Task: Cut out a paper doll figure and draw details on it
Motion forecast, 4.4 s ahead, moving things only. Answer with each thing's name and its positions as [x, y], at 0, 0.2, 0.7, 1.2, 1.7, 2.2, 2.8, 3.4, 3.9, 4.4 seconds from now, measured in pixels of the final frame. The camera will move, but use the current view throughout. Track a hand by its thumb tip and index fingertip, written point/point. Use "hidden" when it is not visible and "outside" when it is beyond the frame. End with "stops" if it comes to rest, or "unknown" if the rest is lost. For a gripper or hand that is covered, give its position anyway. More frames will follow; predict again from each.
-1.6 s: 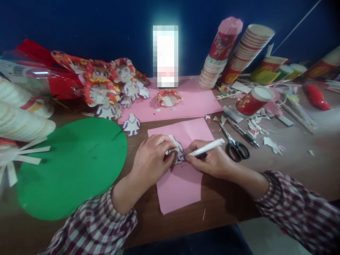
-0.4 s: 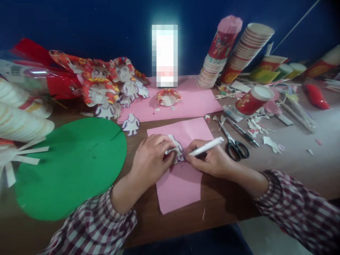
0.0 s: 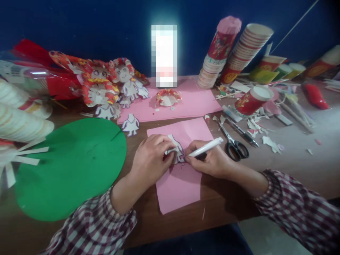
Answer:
white marker pen with purple tip: [204, 148] [204, 148] [205, 147] [207, 145] [204, 147] [204, 148] [208, 142] [209, 143] [204, 145] [203, 146]
right hand: [188, 159]/[188, 159] [188, 159]/[188, 159] [190, 158]/[190, 158] [191, 156]/[193, 157] [189, 157]/[191, 158] [189, 158]/[189, 158] [189, 150]/[192, 151] [191, 149]/[189, 147] [185, 153]/[185, 154] [184, 154]/[184, 155]

